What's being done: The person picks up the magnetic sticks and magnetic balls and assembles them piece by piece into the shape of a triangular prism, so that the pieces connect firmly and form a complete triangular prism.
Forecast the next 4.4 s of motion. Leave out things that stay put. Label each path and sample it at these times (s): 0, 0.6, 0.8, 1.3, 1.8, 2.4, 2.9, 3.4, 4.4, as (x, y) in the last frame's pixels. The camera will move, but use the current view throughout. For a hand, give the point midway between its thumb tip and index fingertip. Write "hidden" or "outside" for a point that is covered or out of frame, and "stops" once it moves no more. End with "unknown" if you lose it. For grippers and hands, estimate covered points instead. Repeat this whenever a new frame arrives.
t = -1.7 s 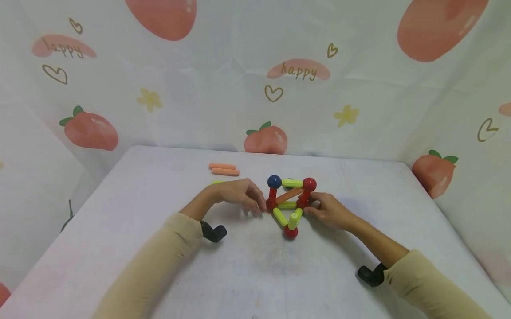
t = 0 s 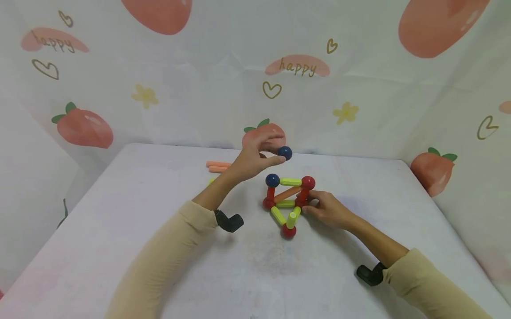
blue magnetic ball: (285, 153) (293, 209) (292, 210) (297, 214) stops
long orange magnetic stick: (221, 169) (221, 169) (221, 169) (222, 170) (222, 170) (218, 154) (258, 193) (277, 206) (281, 207)
left hand: (282, 149) (293, 207) (290, 207) (238, 165) (215, 168) (213, 156) (257, 195) (277, 207) (275, 187)

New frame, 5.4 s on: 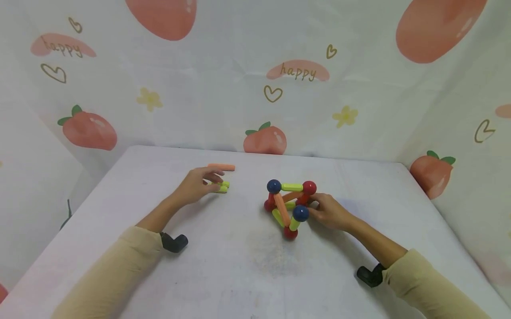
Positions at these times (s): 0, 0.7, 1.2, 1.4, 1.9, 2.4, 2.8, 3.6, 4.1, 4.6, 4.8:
magnetic stick-and-ball frame: (290, 206) (290, 205) (290, 206) (290, 206) (290, 206) (291, 206) (290, 205) (290, 200) (288, 192) stops
blue magnetic ball: (300, 214) (300, 214) (300, 214) (300, 214) (300, 214) (300, 214) (300, 214) (284, 207) (274, 190) (272, 185) (271, 185)
long orange magnetic stick: (282, 209) (282, 209) (282, 209) (282, 209) (282, 209) (282, 209) (280, 206) (276, 200) (280, 189) stops
short yellow-green magnetic stick: (220, 190) (221, 191) (245, 192) (256, 200) (277, 202) (286, 200) (284, 198) (281, 191) (280, 178) stops
left hand: (221, 181) (216, 192) (243, 195) (254, 200) (276, 203) (286, 203) (282, 202) (279, 220) (273, 208) (267, 203) (256, 195)

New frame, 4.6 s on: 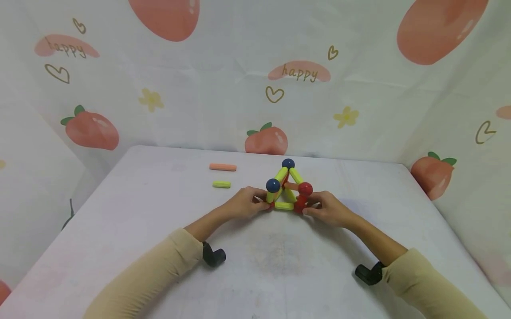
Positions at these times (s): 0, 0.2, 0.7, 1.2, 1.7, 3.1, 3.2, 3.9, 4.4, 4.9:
long orange magnetic stick: (223, 167) (223, 167) (223, 167) (223, 166) (226, 166) (280, 203) (282, 204) (284, 199) stops
left hand: (268, 203) (257, 195) (208, 158) (209, 165) (211, 163) (266, 195) (267, 195) (275, 189) (265, 187) (220, 180)

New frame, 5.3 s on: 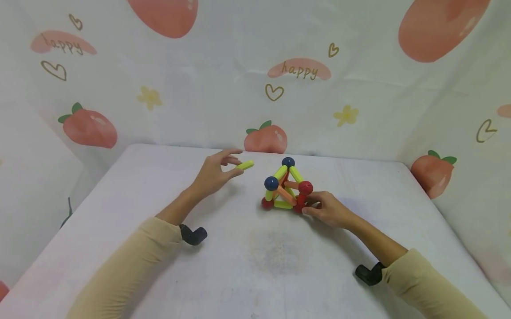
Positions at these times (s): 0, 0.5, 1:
short yellow-green magnetic stick: (245, 166) (289, 183) (290, 184)
left hand: (240, 163) (286, 179) (289, 183)

